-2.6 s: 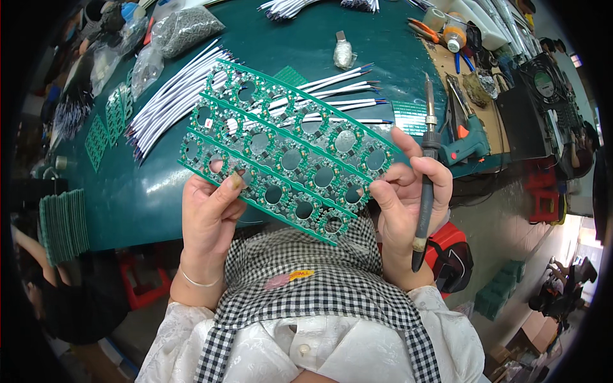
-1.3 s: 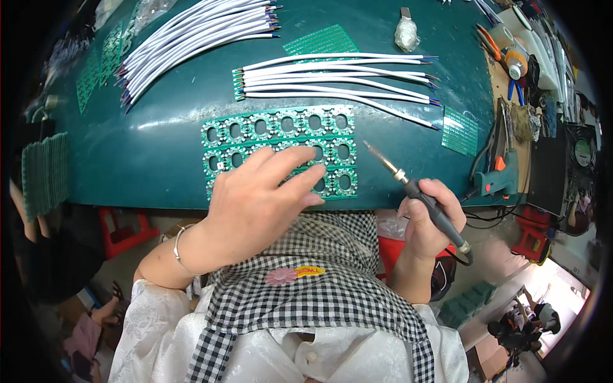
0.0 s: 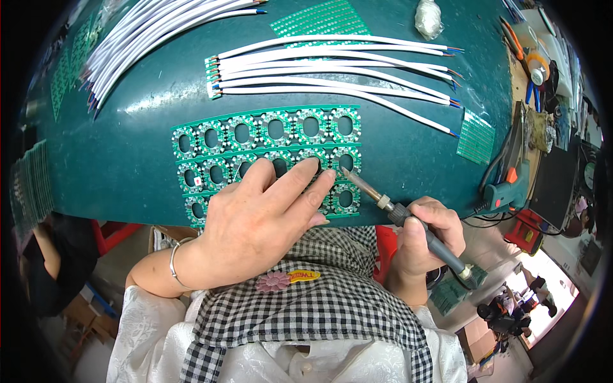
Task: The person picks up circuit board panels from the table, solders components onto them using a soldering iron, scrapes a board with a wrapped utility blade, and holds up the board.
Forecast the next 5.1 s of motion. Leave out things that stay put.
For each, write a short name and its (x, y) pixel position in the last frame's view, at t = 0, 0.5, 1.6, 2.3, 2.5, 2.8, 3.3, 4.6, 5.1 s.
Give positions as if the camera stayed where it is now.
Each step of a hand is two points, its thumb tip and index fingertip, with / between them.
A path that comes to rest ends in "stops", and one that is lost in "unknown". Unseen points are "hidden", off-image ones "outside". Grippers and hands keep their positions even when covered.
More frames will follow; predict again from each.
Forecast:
soldering iron with gray handle: (407, 220) (405, 219) (417, 221) (447, 194) (428, 184) (406, 184) (425, 193) (435, 154) (423, 161)
thin solder wire: hidden hidden hidden (159, 206) (167, 198) (170, 189) hidden hidden hidden
right hand: (401, 219)/(418, 207) (395, 216)/(413, 204) (414, 224)/(429, 211) (420, 201)/(424, 190) (383, 184)/(396, 184) (366, 183)/(376, 182) (369, 191)/(391, 194) (395, 151)/(410, 139) (387, 156)/(400, 147)

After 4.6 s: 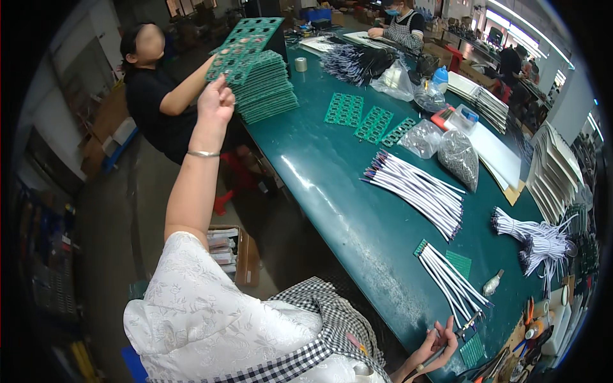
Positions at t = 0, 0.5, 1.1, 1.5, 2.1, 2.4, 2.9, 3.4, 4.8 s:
green circuit board panel with round holes: (243, 50) (213, 64) hidden hidden hidden hidden hidden hidden hidden
soldering iron with gray handle: (452, 341) (445, 341) (441, 342) (441, 342) (438, 340) (439, 338) (460, 340) (451, 362) (440, 350)
green circuit board panel with round holes: (344, 109) (344, 109) (344, 109) (344, 109) (343, 106) (344, 102) (470, 249) (481, 304) (415, 331)
left hand: (223, 74)/(223, 78) (199, 79)/(198, 83) (303, 100)/(299, 103) (336, 122)/(321, 118) (331, 116)/(319, 113) (320, 95)/(319, 100) (405, 225)/(411, 223) (415, 293)/(422, 289) (393, 295)/(407, 296)
right hand: (436, 331)/(448, 328) (431, 331)/(442, 329) (427, 331)/(433, 331) (427, 333)/(432, 332) (427, 331)/(432, 330) (425, 330)/(429, 331) (443, 333)/(463, 325) (438, 343)/(467, 339) (425, 337)/(437, 335)

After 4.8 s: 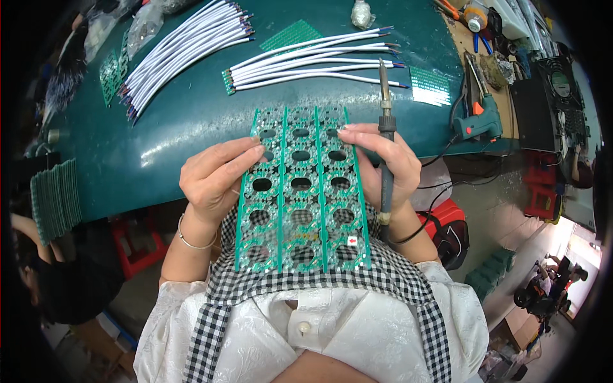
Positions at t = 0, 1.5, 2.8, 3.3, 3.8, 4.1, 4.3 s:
green circuit board panel with round holes: (301, 184) (288, 134) (289, 131) (286, 135) stops
thin solder wire: (235, 191) (234, 213) (229, 214) (232, 216) stops
left hand: (256, 159)/(262, 145) (256, 177)/(259, 167) (255, 180)/(255, 170) (255, 183)/(256, 174) (257, 183)/(256, 173) stops
right hand: (352, 142)/(356, 132) (342, 158)/(351, 147) (334, 170)/(350, 147) (338, 167)/(346, 151) (339, 167)/(348, 152) (340, 168)/(348, 150) (342, 165)/(352, 147)

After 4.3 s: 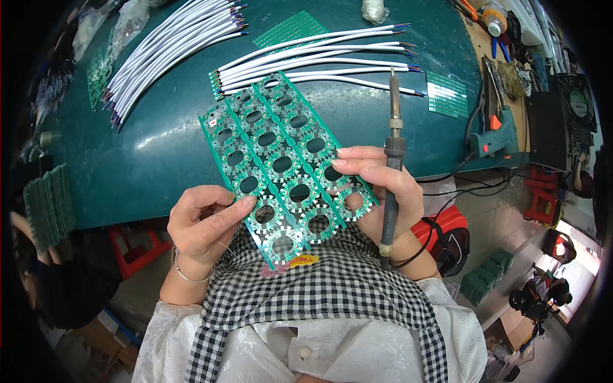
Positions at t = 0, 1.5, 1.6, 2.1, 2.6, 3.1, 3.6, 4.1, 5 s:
soldering iron with gray handle: (395, 162) hidden hidden (396, 162) (394, 164) (494, 142) (472, 131) (464, 117) (456, 117)
green circuit board panel with round holes: (282, 165) (287, 163) (287, 163) (283, 169) (283, 171) (334, 144) (328, 192) (325, 202) (323, 219)
thin solder wire: (225, 247) hidden hidden hidden hidden (171, 228) (180, 168) (175, 177) (167, 193)
left hand: (252, 205)/(251, 198) (251, 207)/(260, 198) (252, 208)/(261, 199) (251, 213)/(259, 204) (251, 214)/(259, 204) (235, 163)/(229, 143) (242, 146)/(274, 110) (240, 132)/(267, 104) (238, 176)/(271, 135)

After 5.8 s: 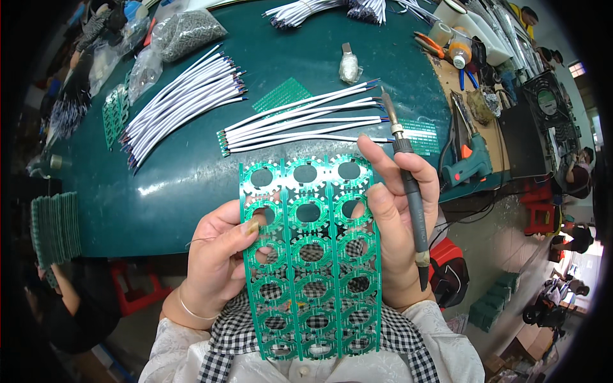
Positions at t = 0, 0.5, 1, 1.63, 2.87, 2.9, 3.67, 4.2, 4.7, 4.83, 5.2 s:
soldering iron with gray handle: (407, 170) (406, 176) (423, 174) (453, 143) (395, 199) (396, 193) (386, 186) (392, 196) (389, 201) stops
green circuit board panel with round holes: (311, 257) (313, 243) (290, 211) (303, 123) (287, 177) (291, 181) (273, 189) (277, 199) (273, 203) stops
left hand: (253, 224)/(273, 201) (249, 189)/(274, 172) (255, 141)/(282, 141) (276, 143)/(293, 123) (207, 167)/(290, 146) (207, 169)/(295, 146) (191, 195)/(306, 165) (193, 204)/(309, 161) (184, 218)/(297, 157) (185, 218)/(295, 157) (183, 224)/(290, 157)
right hand: (368, 193)/(395, 151) (379, 162)/(387, 131) (424, 189)/(392, 120) (390, 155)/(441, 131) (332, 217)/(361, 181) (329, 220)/(359, 182) (318, 236)/(363, 179) (324, 253)/(370, 193) (322, 258)/(364, 202) (321, 258)/(362, 204) (320, 260)/(360, 206)

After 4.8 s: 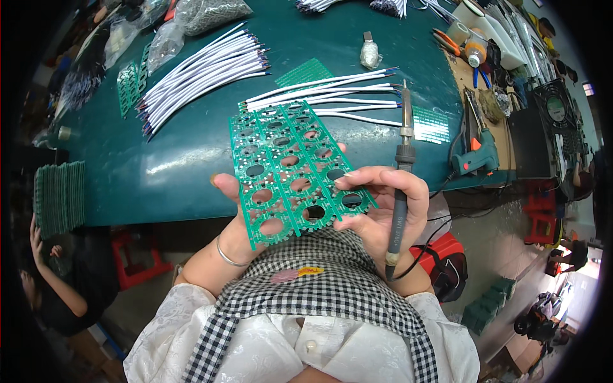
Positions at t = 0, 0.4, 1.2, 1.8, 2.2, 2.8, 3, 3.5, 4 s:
soldering iron with gray handle: (403, 172) (402, 174) (408, 178) (397, 164) (404, 161) (400, 155) (401, 155) (395, 151) (529, 194)
green circuit board panel with round holes: (292, 167) (290, 167) (288, 167) (265, 167) (274, 165) (281, 163) (284, 163) (271, 163) (261, 147)
right hand: (336, 227)/(381, 173) (335, 228)/(379, 175) (333, 229)/(390, 171) (314, 219)/(372, 159) (323, 212)/(387, 155) (328, 203)/(388, 147) (328, 203)/(389, 146) (330, 194)/(385, 142) (520, 175)/(524, 168)

